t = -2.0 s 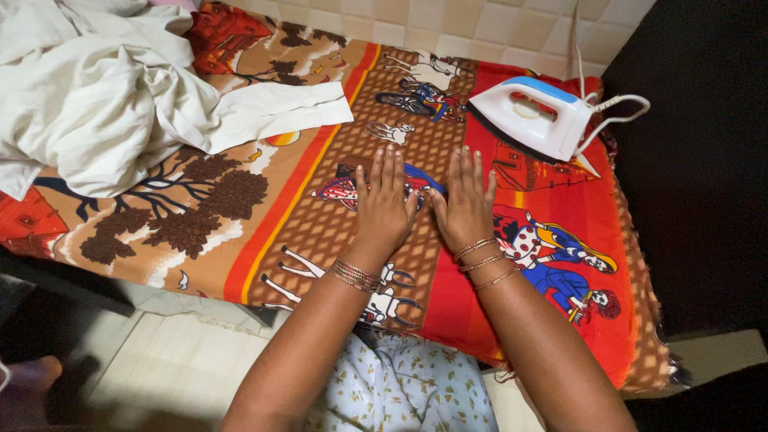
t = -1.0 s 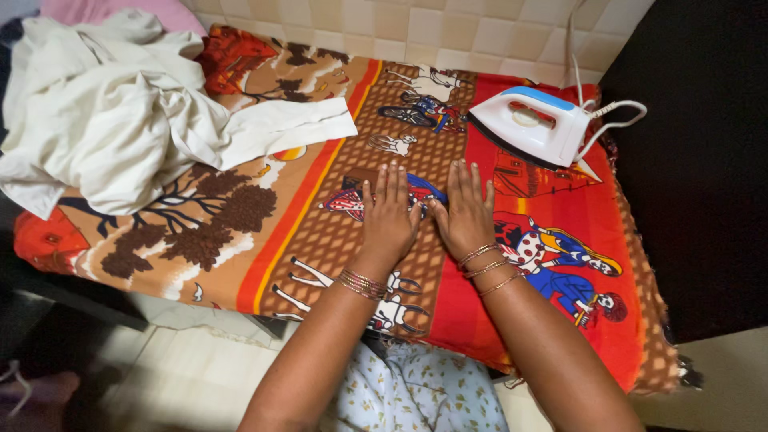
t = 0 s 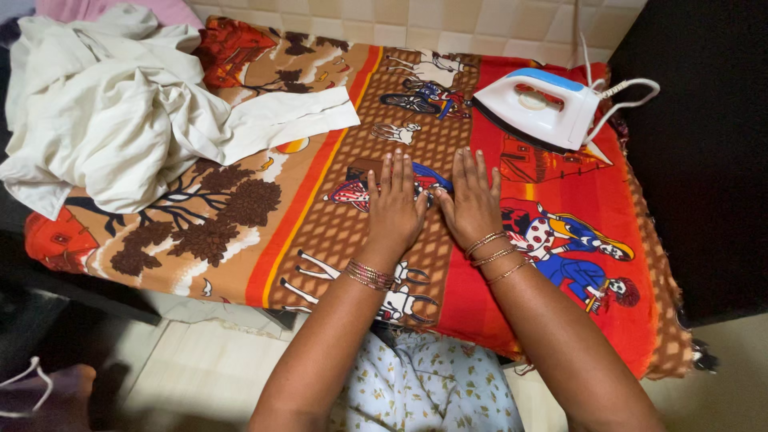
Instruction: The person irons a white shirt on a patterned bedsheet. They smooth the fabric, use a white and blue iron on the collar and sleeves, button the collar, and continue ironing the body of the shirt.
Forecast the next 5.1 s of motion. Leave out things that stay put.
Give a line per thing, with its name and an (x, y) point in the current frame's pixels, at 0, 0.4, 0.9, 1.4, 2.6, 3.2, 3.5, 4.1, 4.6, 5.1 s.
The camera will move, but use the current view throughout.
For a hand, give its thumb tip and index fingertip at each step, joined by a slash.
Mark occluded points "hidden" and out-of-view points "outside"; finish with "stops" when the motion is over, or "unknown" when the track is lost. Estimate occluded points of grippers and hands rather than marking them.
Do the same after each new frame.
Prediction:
white collared shirt: (146, 136) (146, 136) (146, 136) (146, 136) (257, 137) (360, 165) (396, 156) (333, 158) (314, 155) (307, 156)
left hand: (425, 193)/(404, 157) (424, 193)/(403, 157) (424, 195)/(404, 162) (424, 199)/(405, 165) (371, 182)/(374, 156) (378, 264)/(354, 205) (352, 178)/(336, 160) (361, 221)/(354, 205) (348, 255)/(344, 221) (361, 204)/(358, 197)
right hand: (436, 191)/(460, 151) (435, 191)/(458, 153) (432, 196)/(452, 160) (431, 202)/(447, 163) (420, 214)/(424, 187) (470, 174)/(473, 152) (490, 155)/(495, 144) (461, 180)/(469, 154) (387, 252)/(383, 245) (383, 263)/(384, 200)

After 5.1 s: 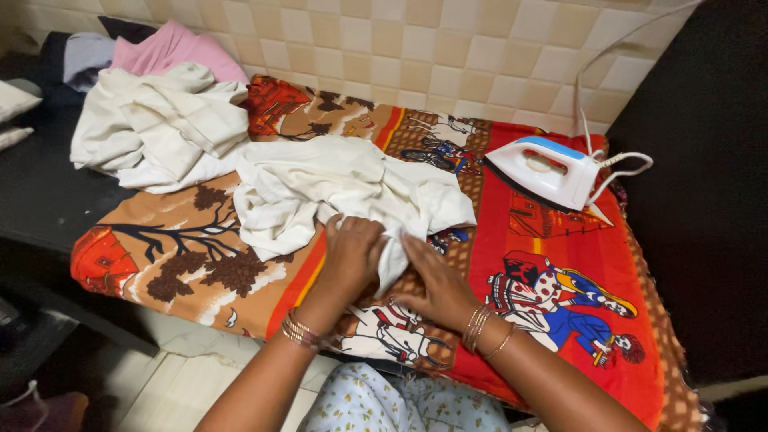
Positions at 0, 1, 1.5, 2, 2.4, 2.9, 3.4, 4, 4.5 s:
white collared shirt: (348, 196) (448, 225) (393, 212) (380, 114) (370, 156) (387, 150) (419, 198) (385, 199) (388, 191)
left hand: (385, 240)/(382, 234) (400, 225)/(379, 184) (371, 222)/(351, 175) (279, 117)/(265, 100) (410, 222)/(402, 201) (340, 175)/(343, 166) (356, 165)/(356, 151) (384, 163)/(367, 125) (354, 139)/(350, 132)
right hand: (401, 296)/(406, 238) (625, 216)/(647, 198) (514, 253)/(508, 217) (522, 111)/(520, 106) (514, 162)/(501, 165) (495, 164)/(491, 158) (578, 136)/(560, 134) (533, 204)/(546, 183) (539, 205)/(543, 191)

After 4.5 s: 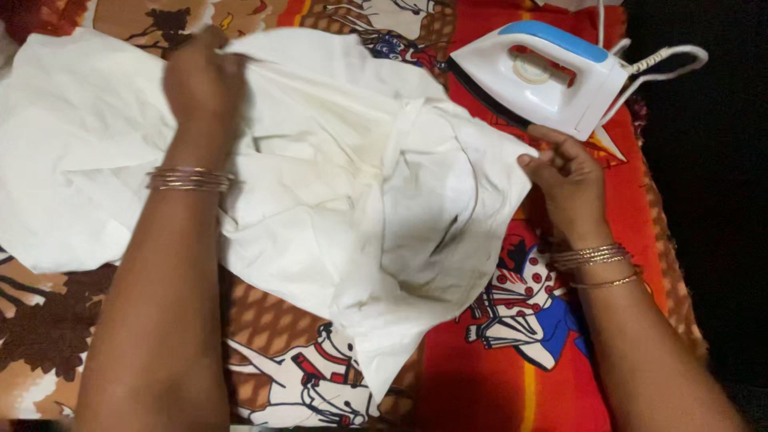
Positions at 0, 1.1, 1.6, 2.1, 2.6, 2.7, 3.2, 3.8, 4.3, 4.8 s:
white collared shirt: (288, 174) (265, 210) (265, 191) (269, 190) (246, 201) (239, 200) (243, 259) (277, 212) (259, 203) (259, 203)
white and blue iron: (542, 78) (542, 78) (542, 78) (542, 78) (542, 78) (542, 78) (542, 78) (519, 99) (572, 80) (509, 265)
left hand: (234, 65)/(224, 53) (448, 351)/(429, 323) (412, 186)/(404, 150) (410, 232)/(414, 175) (389, 347)/(411, 302) (390, 330)/(407, 292) outside (466, 228)/(470, 190) (461, 220)/(462, 177) (444, 235)/(437, 224)
right hand: (521, 164)/(527, 140) (493, 189)/(496, 154) (487, 186)/(487, 153) (480, 196)/(489, 142) (498, 178)/(521, 134) (492, 180)/(504, 148) (507, 82)/(505, 65) (538, 91)/(562, 37) (581, 65)/outside (526, 236)/(534, 179)

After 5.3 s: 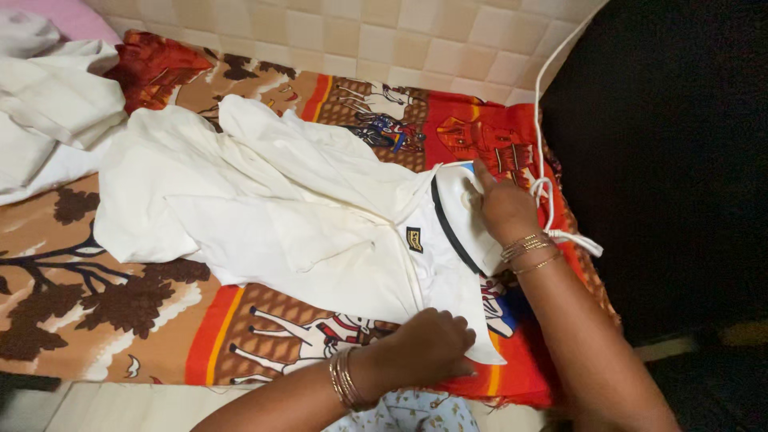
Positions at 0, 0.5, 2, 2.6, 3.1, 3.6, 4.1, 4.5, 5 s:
white and blue iron: (470, 216) (496, 300) (474, 275) (496, 251) (477, 215) (478, 219) (505, 305) (490, 257) (493, 287)
left hand: (470, 370)/(462, 345) (410, 239)/(407, 228) (392, 240)/(398, 214) (423, 280)/(432, 251) (432, 289)/(432, 273) (420, 257)/(411, 214) (411, 241)/(410, 215) (403, 238)/(407, 212) (401, 240)/(405, 212)
right hand: (475, 199)/(479, 164) (492, 288)/(483, 243) (481, 264)/(473, 224) (507, 244)/(506, 199) (483, 198)/(481, 165) (485, 202)/(487, 168) (498, 289)/(476, 241) (493, 251)/(484, 210) (502, 277)/(487, 234)

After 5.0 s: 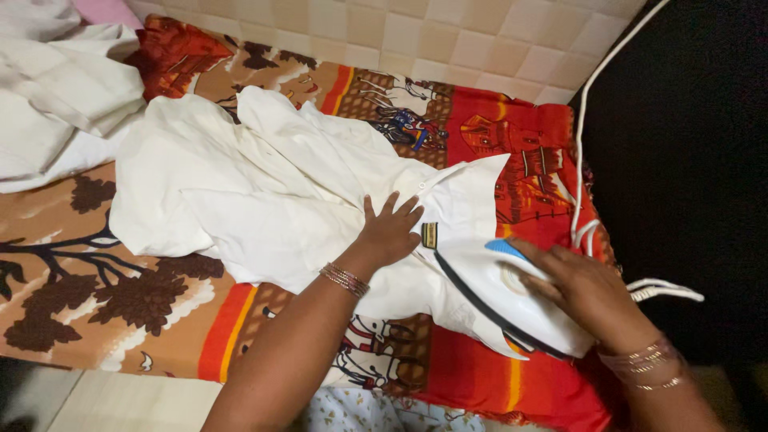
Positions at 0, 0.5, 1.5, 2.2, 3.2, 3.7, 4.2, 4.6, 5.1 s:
white and blue iron: (510, 292) (511, 264) (523, 249) (562, 162) (568, 177) (565, 166) stops
right hand: (523, 285)/(509, 237) (524, 256)/(520, 212) (532, 237)/(537, 194) (566, 184)/(598, 176) (569, 207)/(589, 197) (572, 192)/(601, 179) (585, 195)/(616, 179) (576, 191)/(620, 167) (581, 192)/(616, 173)

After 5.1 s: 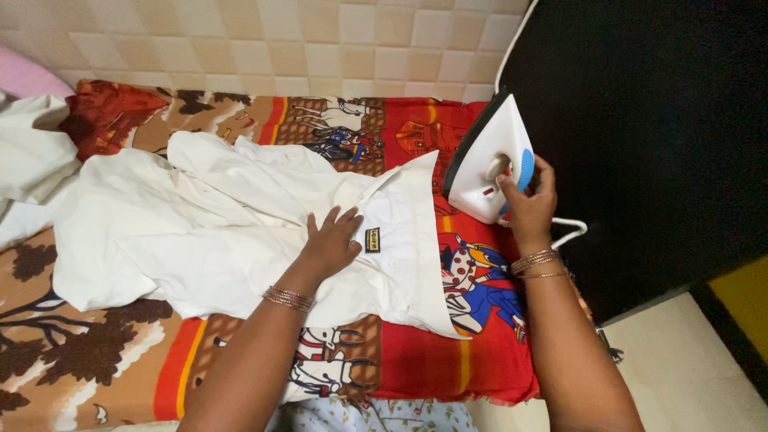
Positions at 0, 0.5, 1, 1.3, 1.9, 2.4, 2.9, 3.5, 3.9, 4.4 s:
white and blue iron: (490, 161) (494, 168) (504, 173) (496, 170) stops
left hand: (356, 247)/(357, 218) (355, 246)/(358, 219) (354, 246)/(357, 218) (354, 246)/(357, 219) (353, 247)/(356, 219) (351, 235)/(341, 200) (340, 233)/(341, 214) (290, 207)/(292, 183) (356, 248)/(356, 225) (350, 241)/(345, 225)
right hand: (499, 179)/(526, 157) (512, 177)/(523, 174) (532, 186)/(538, 161) (511, 180)/(534, 154) (518, 179)/(561, 146) (371, 289)/(370, 239) (366, 309)/(349, 290) (379, 321)/(344, 282) (392, 283)/(378, 258) (400, 280)/(382, 253)

